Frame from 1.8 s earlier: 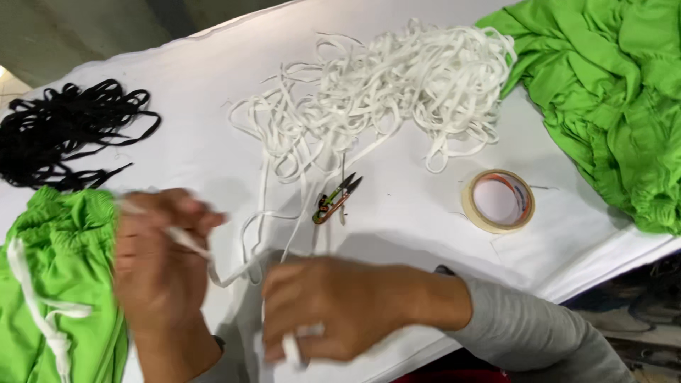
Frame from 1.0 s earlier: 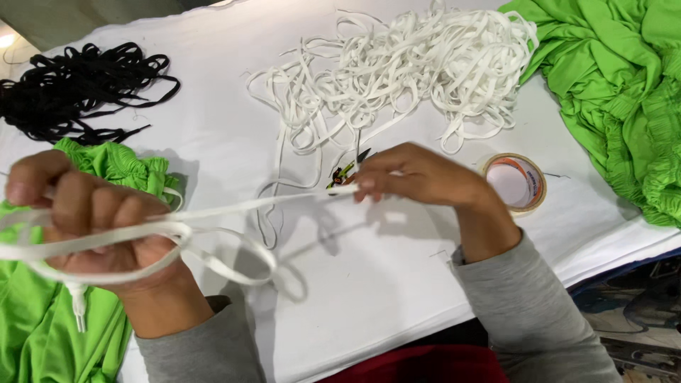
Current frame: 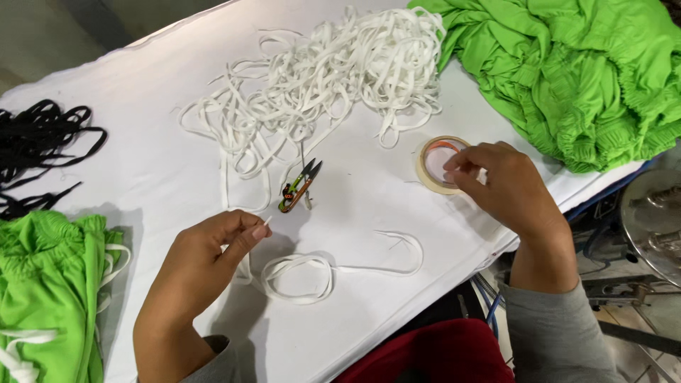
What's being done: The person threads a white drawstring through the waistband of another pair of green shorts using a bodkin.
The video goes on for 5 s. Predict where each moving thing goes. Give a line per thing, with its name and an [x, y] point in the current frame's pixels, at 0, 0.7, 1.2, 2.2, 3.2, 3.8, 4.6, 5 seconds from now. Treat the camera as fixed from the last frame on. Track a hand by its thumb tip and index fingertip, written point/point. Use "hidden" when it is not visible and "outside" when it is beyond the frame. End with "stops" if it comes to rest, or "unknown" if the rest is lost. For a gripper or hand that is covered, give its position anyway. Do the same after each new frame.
white drawstring: [298, 277] [290, 274] [283, 284] [296, 271] [307, 282] [313, 277] [275, 283] [278, 282]
thin metal bodkin: [303, 165] [303, 165] [332, 200] [367, 300] hidden hidden hidden hidden
roll of masking tape: [445, 164] [396, 173] [420, 176] [420, 176] [420, 176] [417, 174] [366, 273] [369, 275]
left hand: [258, 230]/[265, 239] [226, 193]/[239, 194] [266, 198]/[278, 201] [337, 281]/[346, 263] [404, 336]/[417, 334] [376, 311]/[388, 307] [342, 254]/[351, 238] [349, 258]/[363, 247]
right hand: [454, 182]/[452, 173] [394, 183]/[379, 178] [356, 227]/[369, 228] [393, 340]/[402, 345] [411, 323]/[406, 324] [424, 210]/[413, 191] [380, 287]/[372, 271] [384, 277]/[381, 278]

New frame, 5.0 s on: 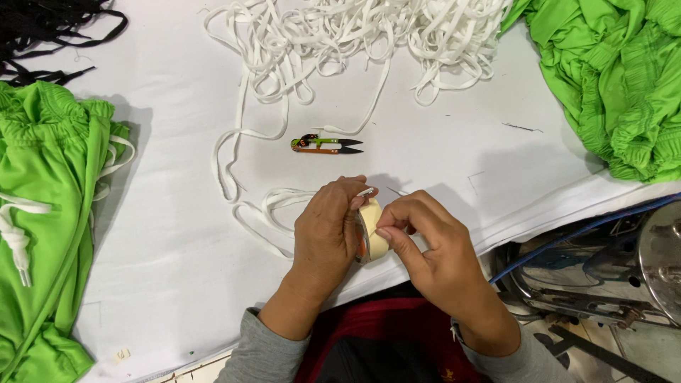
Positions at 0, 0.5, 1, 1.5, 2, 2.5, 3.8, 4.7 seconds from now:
white drawstring: [275, 211] [283, 211] [274, 214] [268, 228] [262, 233] [242, 234] [234, 220] [328, 218]
roll of masking tape: [369, 230] [382, 287] [401, 261] [377, 258] [365, 258] [339, 199] [359, 242] [329, 176]
left hand: [354, 204]/[370, 198] [370, 212]/[379, 209] [357, 199]/[357, 216] [353, 242]/[355, 242] [352, 233]/[345, 242] [338, 225]/[329, 239] [333, 233]/[321, 258] [319, 226]/[311, 257]
right hand: [385, 232]/[382, 233] [391, 247]/[388, 245] [405, 222]/[402, 185] [375, 231]/[385, 203] [367, 226]/[386, 205] [356, 221]/[352, 199] [360, 222]/[363, 235] [341, 230]/[352, 198]

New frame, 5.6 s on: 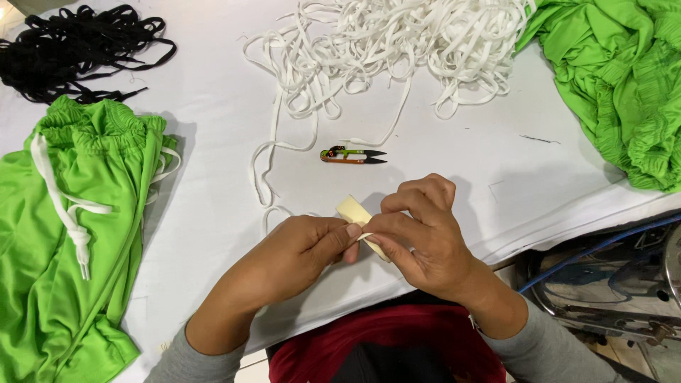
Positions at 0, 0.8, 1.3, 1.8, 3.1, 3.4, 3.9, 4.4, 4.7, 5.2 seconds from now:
white drawstring: [362, 235] [364, 217] [420, 239] [422, 241] [273, 218] [269, 218] [287, 247] [342, 237] [368, 230] [320, 248]
roll of masking tape: [362, 223] [359, 214] [381, 237] [376, 236] [380, 239] [377, 238] [404, 196] [412, 107] stops
green and orange thread snips: [352, 155] [352, 155] [349, 155] [435, 166] [412, 222] [417, 225] [421, 234] [411, 139] [453, 180] [462, 182]
left hand: [359, 231]/[348, 271] [356, 225]/[360, 225] [377, 237]/[380, 229] [365, 227]/[375, 218] [372, 227]/[373, 221] [364, 227]/[365, 227] [250, 182]/[273, 185] [324, 209]/[332, 217] [354, 219]/[360, 228] [406, 247]/[415, 266]
right hand: [372, 237]/[369, 232] [367, 229]/[371, 226] [371, 158]/[377, 156] [448, 168]/[427, 150] [402, 244]/[401, 233] [399, 252]/[406, 233] [397, 252]/[399, 223] [412, 157]/[413, 134] [443, 192]/[449, 171] [419, 242]/[423, 241]

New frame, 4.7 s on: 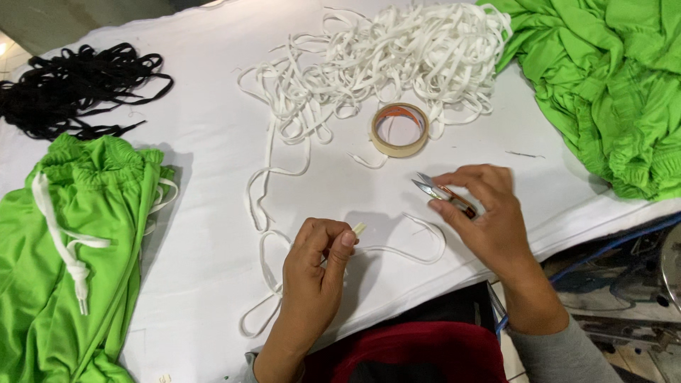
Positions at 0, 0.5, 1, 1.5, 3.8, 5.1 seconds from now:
white drawstring: [362, 250] [315, 271] [391, 252] [612, 274] [525, 305] [467, 231]
green and orange thread snips: [444, 195] [465, 202] stops
green shorts: hidden hidden hidden hidden [345, 102] [346, 212]
left hand: [347, 240]/[354, 248] [398, 265]/[409, 283] [399, 312]/[397, 317] [376, 244]/[383, 213] [170, 36]/[123, 29] [212, 207]/[210, 203]
right hand: [433, 208]/[438, 187] [411, 259]/[415, 258] [530, 253]/[512, 260] outside [563, 22]/[590, 51] [384, 339]/[369, 324]

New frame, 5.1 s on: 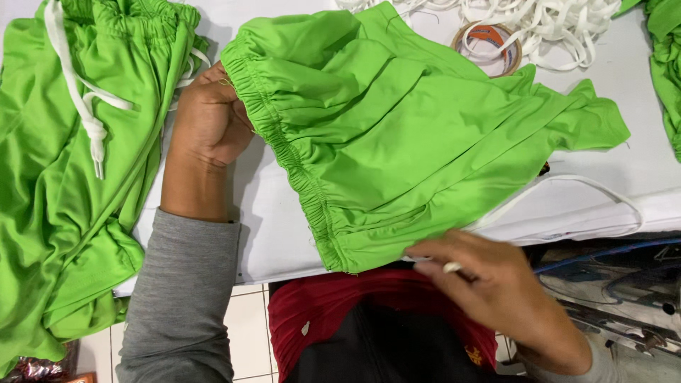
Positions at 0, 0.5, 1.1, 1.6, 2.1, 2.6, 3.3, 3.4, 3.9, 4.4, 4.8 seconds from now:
white drawstring: [564, 181] [596, 192] [545, 197] [495, 167] [501, 176] [502, 179] [587, 166] [586, 170] [580, 178] [578, 179] [590, 180]
thin metal bodkin: hidden [480, 216] [583, 65] [521, 74] [461, 83] [409, 97] hidden hidden hidden hidden hidden
green shorts: [399, 138] [404, 132] [428, 98] [390, 86] [417, 81] [419, 71] [424, 76] [423, 76] [422, 81] [424, 85] [431, 83]
left hand: [252, 94]/[251, 89] [248, 80]/[243, 97] [320, 82]/[300, 88] [257, 84]/[251, 100] [388, 121]/[379, 51] [372, 123]/[376, 120] [370, 126]/[371, 115] [370, 128]/[372, 114] [368, 127]/[374, 115] [372, 132]/[374, 124] [389, 155]/[390, 144]
right hand: [423, 275]/[409, 256] [442, 213]/[446, 201] [534, 64]/[538, 46] [440, 88]/[439, 86] [419, 101]/[420, 105] [410, 105]/[406, 105] [419, 138]/[406, 97] [418, 138]/[405, 113] [431, 142]/[409, 121] [422, 152]/[404, 129] [416, 154]/[389, 118]

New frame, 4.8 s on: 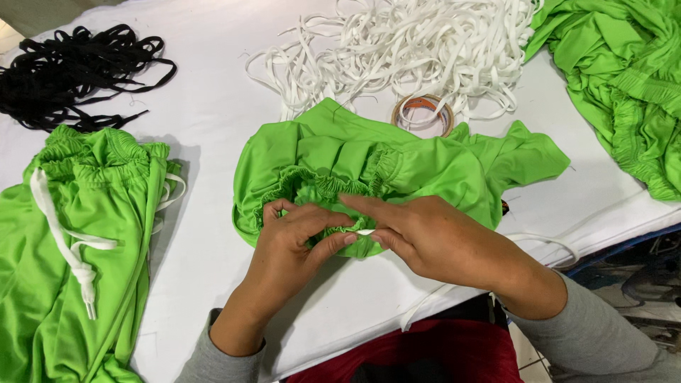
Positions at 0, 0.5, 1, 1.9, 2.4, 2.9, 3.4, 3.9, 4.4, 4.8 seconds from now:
white drawstring: [527, 238] [443, 291] [434, 294] [455, 215] [450, 314] [489, 371] [482, 317] [471, 330] [471, 291] hidden
green shorts: [372, 176] [364, 182] [365, 182] [371, 182] [384, 199] [404, 274] [397, 247] [396, 241] [396, 241] [400, 249]
left hand: [353, 245]/[352, 233] [361, 259]/[355, 245] [362, 261]/[358, 255] [323, 254]/[312, 246] [373, 288]/[355, 270] outside/[322, 354] [375, 326]/[369, 291] [390, 320]/[377, 306] [343, 301]/[331, 303] [391, 328]/[370, 302]
right hand: [376, 239]/[344, 212] [372, 251]/[391, 248] [389, 265]/[364, 242] [478, 232]/[477, 217] [402, 298]/[369, 255] [472, 316]/[472, 293] [441, 290]/[463, 287] [430, 306]/[456, 304] [469, 258]/[459, 231] [463, 303]/[444, 289]

